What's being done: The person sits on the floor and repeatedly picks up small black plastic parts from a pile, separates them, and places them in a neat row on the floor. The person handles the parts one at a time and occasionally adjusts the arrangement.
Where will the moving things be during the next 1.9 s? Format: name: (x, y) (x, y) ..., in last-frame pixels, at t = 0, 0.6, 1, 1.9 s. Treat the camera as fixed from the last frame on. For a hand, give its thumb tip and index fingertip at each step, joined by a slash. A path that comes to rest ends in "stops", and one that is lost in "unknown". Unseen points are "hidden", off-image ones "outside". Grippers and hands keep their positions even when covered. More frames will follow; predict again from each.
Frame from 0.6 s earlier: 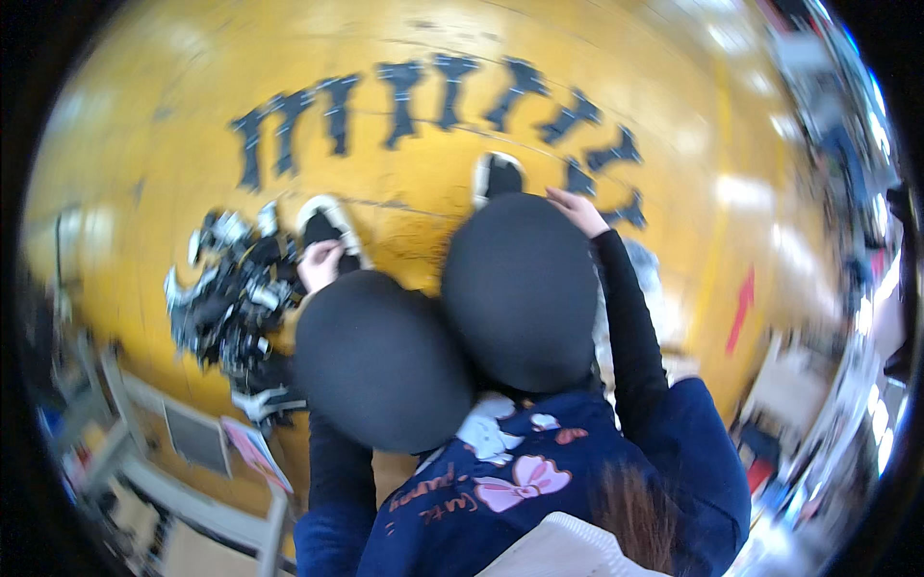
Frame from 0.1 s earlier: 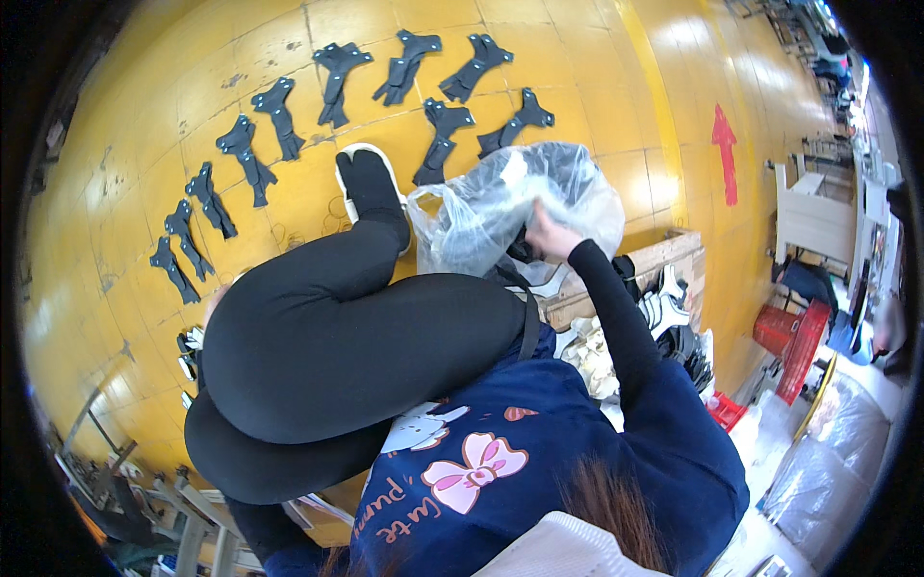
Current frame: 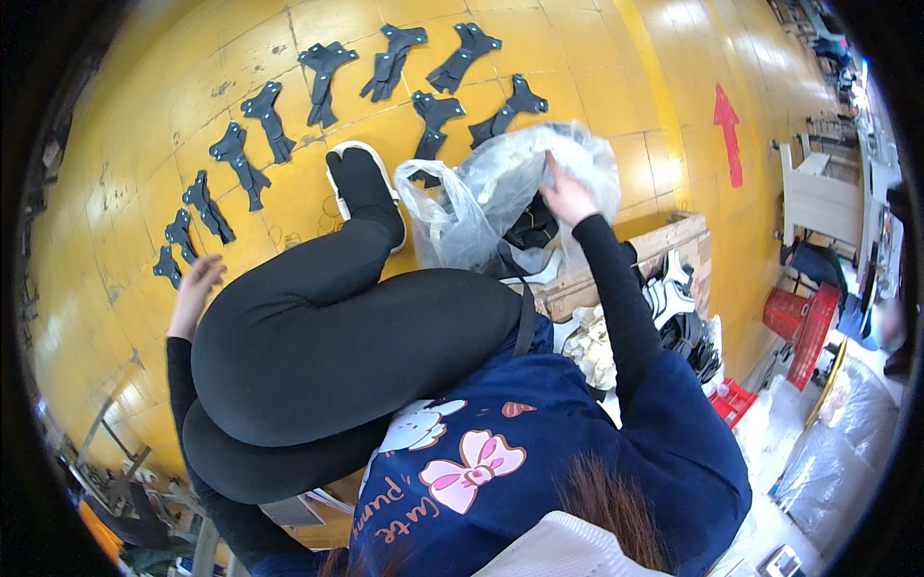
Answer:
translucent plastic bag of black parts: (513, 199) (525, 193) (531, 188) (568, 195)
left hand: (214, 274)/(215, 262) (529, 200)/(513, 182) (471, 151)/(503, 123) (530, 171)/(553, 150)
right hand: (531, 188)/(540, 153) (534, 150)/(536, 134) (556, 179)/(552, 164) (534, 219)/(534, 196)

